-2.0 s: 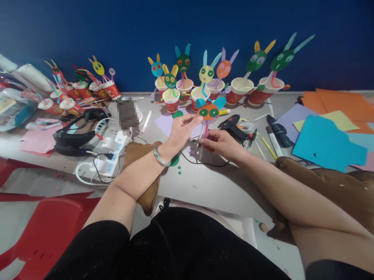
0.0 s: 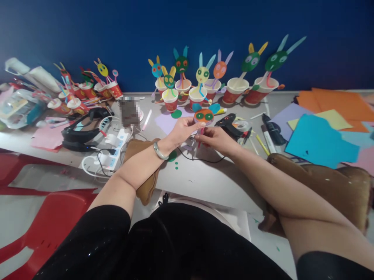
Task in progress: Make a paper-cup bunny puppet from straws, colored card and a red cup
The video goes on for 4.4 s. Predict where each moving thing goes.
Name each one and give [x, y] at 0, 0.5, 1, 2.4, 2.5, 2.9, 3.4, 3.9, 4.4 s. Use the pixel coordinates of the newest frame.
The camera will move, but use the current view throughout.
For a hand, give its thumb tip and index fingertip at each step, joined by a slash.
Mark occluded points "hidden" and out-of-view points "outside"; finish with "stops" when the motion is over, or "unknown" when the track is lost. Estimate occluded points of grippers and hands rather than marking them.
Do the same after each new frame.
orange bunny head with blue ears on straws: [203, 121] [200, 118] [203, 115] [199, 116] [198, 117] [197, 115] [200, 113] stops
left hand: [210, 123]/[200, 128] [208, 119]/[199, 127] [211, 122]/[201, 125] [205, 115]/[200, 124] [205, 115]/[198, 125] [203, 114]/[198, 122] [206, 115]/[194, 125] [199, 111]/[196, 122] [200, 110]/[193, 123]

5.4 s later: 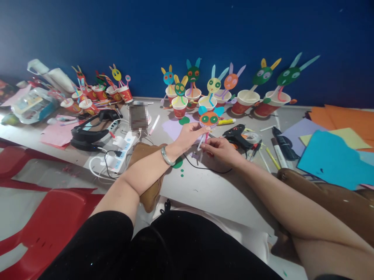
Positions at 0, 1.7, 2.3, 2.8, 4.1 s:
orange bunny head with blue ears on straws: [209, 123] [269, 130] stops
left hand: [215, 126]/[208, 129] [214, 139]/[214, 138] stops
right hand: [198, 145]/[203, 151] [297, 128]/[308, 145] outside outside outside

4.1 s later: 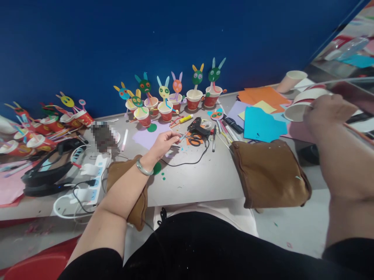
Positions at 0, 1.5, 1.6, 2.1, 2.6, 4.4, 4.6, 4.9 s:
red paper cup: [299, 110] [184, 138] [169, 127] [151, 116] [154, 120] [164, 128] [165, 127] [167, 127]
purple-handled scissors: hidden hidden hidden hidden hidden hidden [256, 127] [250, 110]
stack of red paper cups: [310, 100] [255, 144] stops
left hand: [180, 137]/[180, 137] [187, 157]/[188, 130] [177, 138]/[178, 123] [140, 106]/[159, 108] [147, 110]/[163, 116] [159, 119]/[173, 123] [161, 116]/[173, 123] [160, 118]/[176, 124]
right hand: [308, 105]/[320, 100] [185, 129]/[187, 133] [186, 120]/[186, 125] [174, 163]/[176, 165] [223, 149]/[224, 149] unknown

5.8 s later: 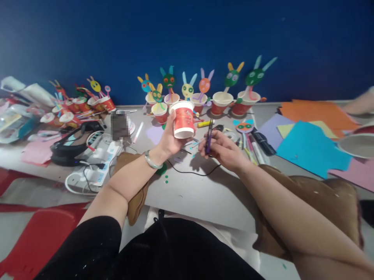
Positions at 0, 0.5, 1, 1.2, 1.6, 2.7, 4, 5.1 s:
red paper cup: [183, 120] [186, 120] [190, 124] [190, 125] [190, 125] [187, 126] [185, 122] [185, 122]
purple-handled scissors: [209, 141] [204, 148] [197, 147] [200, 144] [199, 142] [199, 141] stops
left hand: [171, 106]/[193, 116] [183, 112]/[195, 115] [185, 114]/[197, 123] [186, 115]/[197, 125] [186, 115]/[198, 122] [185, 116]/[192, 126] stops
right hand: [203, 143]/[207, 137] [202, 144]/[203, 148] [197, 151]/[203, 158] [200, 145]/[204, 155] [199, 144]/[204, 154] [197, 142]/[203, 150] [200, 136]/[204, 151] [200, 141]/[205, 150]

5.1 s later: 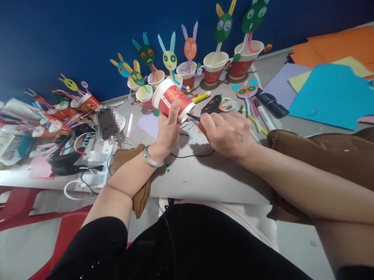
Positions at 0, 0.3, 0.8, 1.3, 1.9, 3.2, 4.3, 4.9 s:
red paper cup: [173, 101] [173, 101] [174, 102] [174, 102] [175, 102] [168, 98] [196, 119] [196, 117]
purple-handled scissors: [195, 118] [195, 120] [197, 119] [196, 120] [198, 119] [197, 151] [227, 98] [226, 103]
left hand: [170, 92]/[180, 102] [170, 96]/[180, 102] [177, 94]/[180, 103] [178, 96]/[181, 103] [177, 97]/[183, 103] [156, 86]/[178, 91] [201, 120]/[207, 105] [204, 120]/[201, 102]
right hand: [194, 120]/[203, 129] [192, 113]/[202, 129] [191, 120]/[202, 128] [196, 120]/[203, 130] [193, 120]/[201, 127] [193, 163]/[205, 157] [201, 106]/[215, 104] [201, 109]/[214, 103]

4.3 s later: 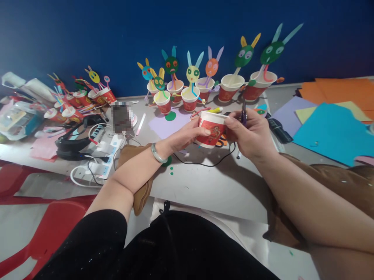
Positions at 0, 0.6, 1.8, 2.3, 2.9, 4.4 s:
red paper cup: [210, 129] [210, 127] [205, 117] [206, 116] [204, 115] [200, 115]
purple-handled scissors: [244, 116] [242, 120] [216, 125] stops
left hand: [217, 131]/[221, 118] [219, 131]/[217, 114] [211, 125]/[205, 105] [211, 128]/[205, 103] [208, 128]/[202, 98] [207, 122]/[198, 120]
right hand: [219, 118]/[230, 119] [218, 121]/[230, 118] [214, 129]/[221, 137] [213, 129]/[220, 138] [214, 129]/[220, 137] [211, 130]/[215, 133]

